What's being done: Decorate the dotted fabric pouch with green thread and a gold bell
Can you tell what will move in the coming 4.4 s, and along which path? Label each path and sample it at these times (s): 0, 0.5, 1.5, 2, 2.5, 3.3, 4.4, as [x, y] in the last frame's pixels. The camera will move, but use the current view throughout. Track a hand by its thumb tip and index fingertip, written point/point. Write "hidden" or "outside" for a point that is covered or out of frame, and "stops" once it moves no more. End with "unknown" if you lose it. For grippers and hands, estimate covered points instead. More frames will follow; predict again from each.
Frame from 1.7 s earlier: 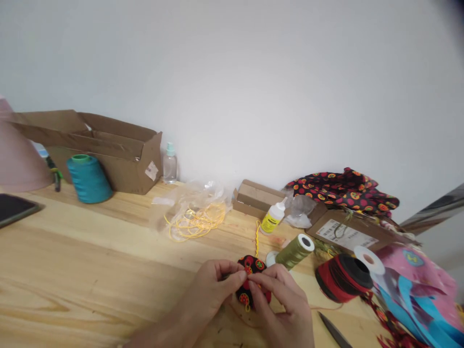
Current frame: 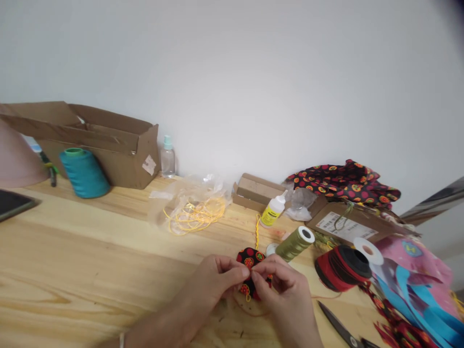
green tassel with red loop: [245, 274] [245, 275] [252, 271] [250, 268] [245, 264] [222, 308] [222, 308]
left hand: [253, 269]/[249, 283] [253, 268]/[249, 285] [256, 269]/[259, 273] [252, 266]/[257, 267] [250, 261]/[252, 273] [253, 275]/[252, 281] [255, 276]/[251, 283]
right hand: [255, 272]/[250, 279] [259, 276]/[254, 284] [260, 278]/[259, 291] [257, 276]/[250, 280] [257, 275]/[251, 283] [256, 261]/[256, 269] [255, 265]/[256, 275]

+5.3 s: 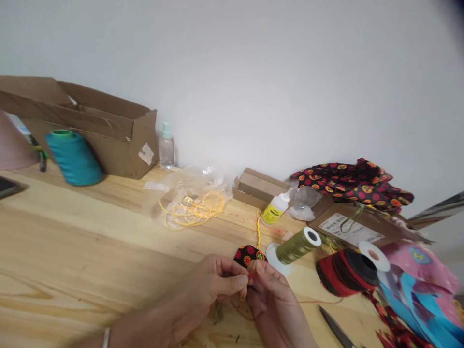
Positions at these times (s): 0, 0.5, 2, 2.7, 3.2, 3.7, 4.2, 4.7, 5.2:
left hand: [253, 275]/[249, 284] [256, 279]/[251, 284] [256, 270]/[253, 289] [259, 272]/[253, 287] [257, 274]/[252, 290] [256, 277]/[254, 284] [258, 278]/[254, 291] stops
right hand: [257, 263]/[255, 274] [256, 266]/[254, 277] [266, 256]/[249, 268] [261, 260]/[259, 274] [267, 256]/[260, 273] [257, 269]/[261, 277] [268, 258]/[260, 269] [255, 268]/[255, 280] [251, 269]/[252, 281]

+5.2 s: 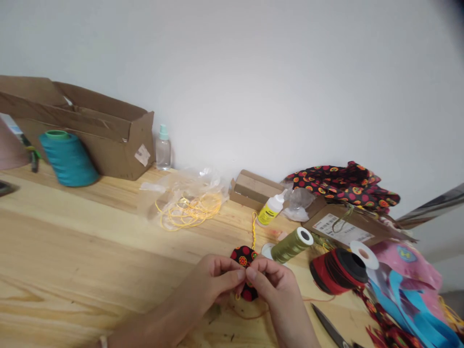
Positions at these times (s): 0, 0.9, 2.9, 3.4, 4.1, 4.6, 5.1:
green tassel with red loop: [214, 312] [219, 296] [203, 248] [205, 250] [208, 254] stops
black-handled scissors: [335, 333] [335, 333] hidden hidden [237, 280] [233, 281] [233, 283]
left hand: [251, 271]/[246, 289] [242, 264]/[248, 266] [203, 258]/[204, 279] unknown
right hand: [246, 268]/[247, 280] [256, 263]/[253, 275] unknown

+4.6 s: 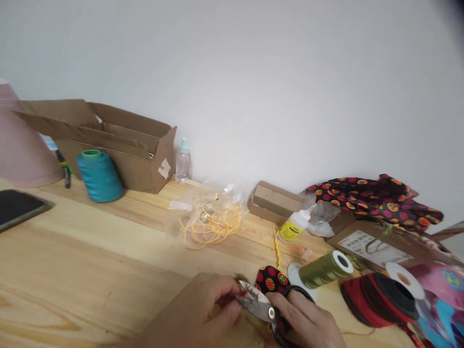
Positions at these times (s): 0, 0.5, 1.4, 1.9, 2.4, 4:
green tassel with red loop: [240, 282] [240, 281] [240, 283] [243, 279] [255, 302] [280, 296]
black-handled scissors: [270, 311] [269, 314] [270, 314] outside outside outside
left hand: [235, 305]/[247, 314] [234, 305]/[247, 316] [240, 303]/[241, 323] [240, 284]/[235, 313] [252, 315]/[245, 340] [288, 284]/[291, 294]
right hand: [273, 336]/[267, 295] [270, 345]/[265, 297] [271, 344]/[265, 312] unknown

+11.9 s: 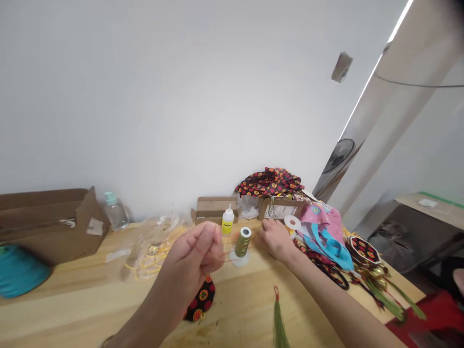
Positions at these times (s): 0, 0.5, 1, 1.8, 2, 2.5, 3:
thin red cord: [232, 257] [213, 315] [218, 312] [238, 274] [237, 260] [215, 270] [226, 274]
right hand: [260, 235]/[262, 232] [296, 281]/[305, 296] [275, 278]/[284, 290] [288, 271]/[303, 288] [286, 277]/[301, 295] [286, 284]/[279, 276] [220, 300]/[203, 296]

